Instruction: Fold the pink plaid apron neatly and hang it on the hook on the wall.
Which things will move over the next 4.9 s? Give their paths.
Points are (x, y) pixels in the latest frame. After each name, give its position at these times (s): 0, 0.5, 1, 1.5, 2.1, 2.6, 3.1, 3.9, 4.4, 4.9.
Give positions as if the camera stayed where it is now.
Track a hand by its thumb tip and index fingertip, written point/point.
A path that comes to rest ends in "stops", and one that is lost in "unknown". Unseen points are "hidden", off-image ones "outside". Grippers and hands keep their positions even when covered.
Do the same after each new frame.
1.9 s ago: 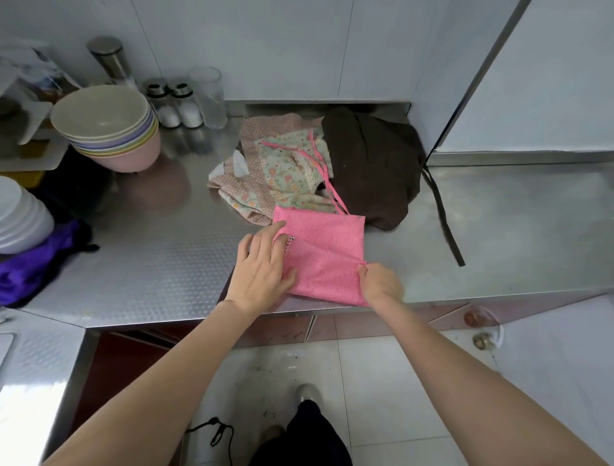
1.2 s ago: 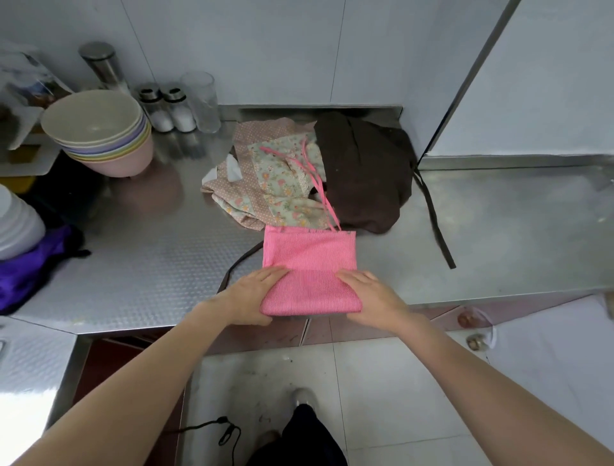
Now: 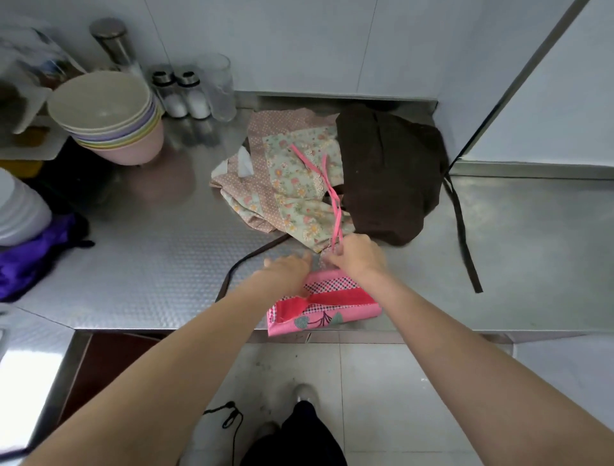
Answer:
pink plaid apron: (323, 302) (325, 301) (314, 258) (290, 168) (315, 263) (308, 281) (346, 192) (309, 299) (311, 282) (311, 286)
left hand: (306, 295)/(304, 267) (325, 272)/(315, 271) (301, 224)/(299, 206) (269, 160)/(285, 155) (315, 241)/(318, 234) (303, 258)/(307, 249) (311, 201)/(327, 191) (310, 280)/(316, 281) (302, 244)/(309, 251) (308, 263)/(313, 256)
right hand: (326, 253)/(339, 263) (323, 227)/(323, 237) (257, 178)/(253, 196) (351, 225)/(347, 226) (311, 219)/(315, 232) (325, 155)/(316, 143) (395, 159)/(392, 150) (297, 223)/(286, 218) (309, 220)/(300, 219) (302, 239)/(302, 244)

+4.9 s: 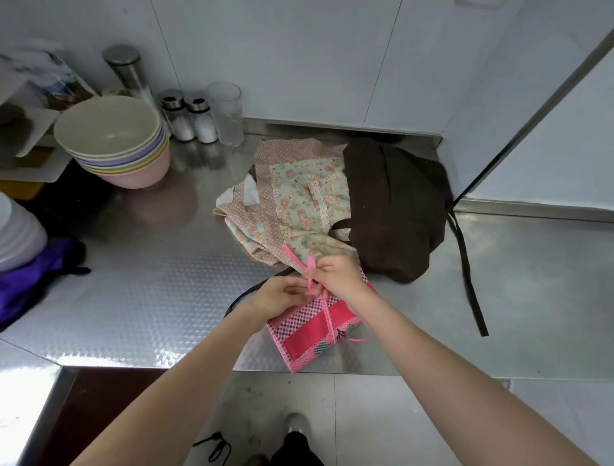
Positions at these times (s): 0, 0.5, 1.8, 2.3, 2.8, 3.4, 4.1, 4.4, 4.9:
pink plaid apron: (315, 325) (336, 325) (330, 335) (322, 342) stops
left hand: (313, 300)/(317, 292) (326, 306)/(334, 298) (300, 282)/(311, 296) (310, 259)/(314, 268) (319, 280)/(323, 286) (323, 294)/(324, 295) (324, 285)/(323, 286) (310, 279)/(314, 286) (316, 263)/(318, 274)
right hand: (307, 275)/(307, 281) (331, 287)/(330, 289) (329, 310)/(322, 313) (320, 281)/(315, 283) (316, 281)/(314, 289) (323, 299)/(317, 297) (327, 289)/(327, 291) (321, 290)/(321, 297) (322, 277)/(317, 284)

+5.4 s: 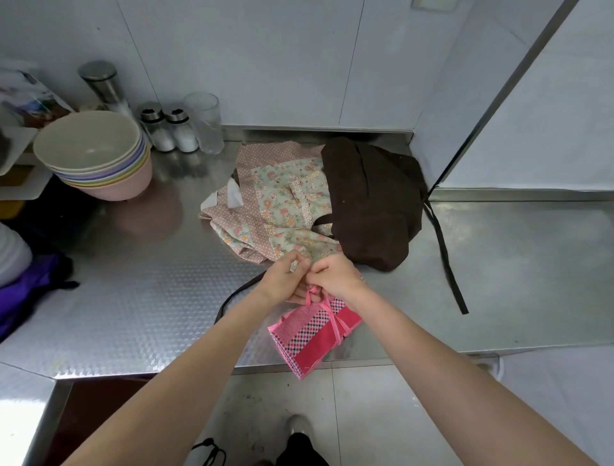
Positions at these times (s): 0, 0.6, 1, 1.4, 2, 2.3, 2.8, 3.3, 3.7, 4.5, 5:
pink plaid apron: (314, 332) (315, 327) (313, 327) (309, 326) (317, 314) (333, 278) (387, 258) outside outside outside outside
left hand: (311, 259)/(310, 268) (311, 270)/(316, 282) (310, 271)/(315, 280) (302, 265)/(312, 270) (300, 312)/(299, 307) (312, 274)/(313, 266) (366, 247)/(382, 239) outside unknown
right hand: (307, 279)/(307, 288) (311, 270)/(309, 268) (301, 278)/(303, 277) (299, 293)/(305, 273) (310, 274)/(312, 263) (327, 244)/(327, 206) (385, 206)/(428, 96) outside unknown

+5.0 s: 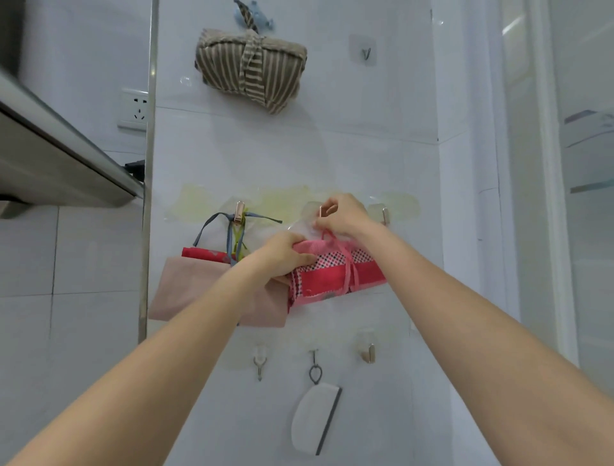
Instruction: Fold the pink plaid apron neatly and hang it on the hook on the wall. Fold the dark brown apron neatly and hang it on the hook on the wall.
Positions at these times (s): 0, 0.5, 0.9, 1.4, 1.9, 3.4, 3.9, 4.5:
pink plaid apron: (338, 269) (351, 278) (341, 282) (271, 299) stops
left hand: (317, 255)/(310, 254) (323, 292)/(316, 249) (284, 280)/(285, 268) outside outside outside outside outside
right hand: (313, 222)/(318, 214) (356, 264)/(345, 253) (334, 273)/(334, 241) outside outside outside outside outside

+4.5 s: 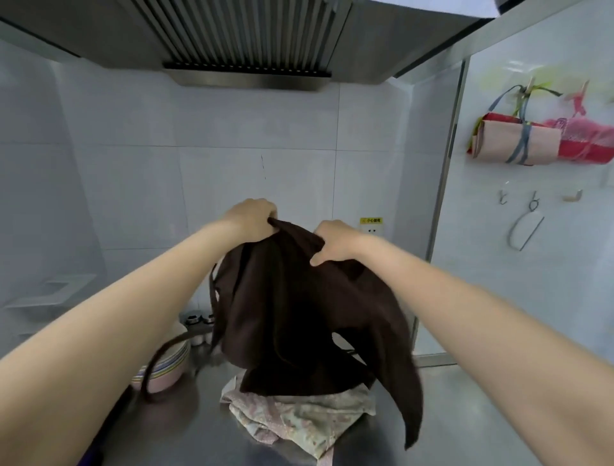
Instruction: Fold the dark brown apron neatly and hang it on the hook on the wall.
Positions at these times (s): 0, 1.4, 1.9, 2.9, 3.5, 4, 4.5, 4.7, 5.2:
dark brown apron: (302, 312) (240, 286) (291, 301) (283, 306) (293, 317) (302, 320) (313, 325) (375, 313) (325, 418)
left hand: (272, 223)/(270, 222) (159, 184)/(165, 182) (205, 275)/(196, 275) (190, 242)/(195, 241) (180, 293)/(177, 297) (252, 278)/(252, 281) (258, 295)/(250, 287) (324, 321)/(325, 322) (251, 413)/(248, 422)
right hand: (314, 262)/(315, 247) (357, 205)/(350, 208) (348, 174)/(338, 166) (389, 224)/(387, 222) (346, 174)/(342, 174) (337, 169)/(322, 166) (378, 215)/(376, 204) (388, 165)/(382, 160) (258, 313)/(244, 302)

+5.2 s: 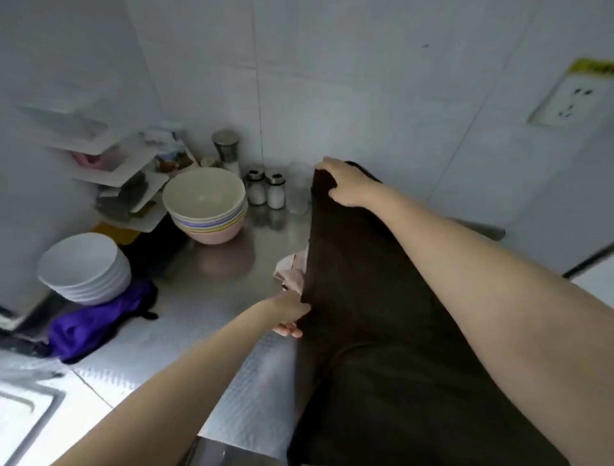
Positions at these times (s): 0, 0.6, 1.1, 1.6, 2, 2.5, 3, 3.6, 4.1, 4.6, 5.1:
dark brown apron: (389, 331) (392, 330) (389, 342) (381, 340) (376, 335) (380, 337) (392, 352) (382, 354) (372, 319) (373, 311) (376, 311)
left hand: (305, 306)/(300, 311) (331, 382)/(296, 311) (263, 376)/(258, 382) (327, 346)/(345, 305) (311, 342)/(335, 304) (292, 349)/(292, 314) (271, 401)/(299, 377) (287, 386)/(275, 397) (279, 293)/(266, 299) (277, 334)/(275, 317) (269, 328)/(264, 347)
right hand: (338, 190)/(320, 168) (375, 372)/(366, 314) (354, 359)/(336, 328) (434, 355)/(449, 328) (460, 294)/(470, 285) (401, 324)/(399, 316) outside/(347, 403) outside (415, 331)/(404, 323) (405, 320)/(410, 312) (360, 320)/(359, 311)

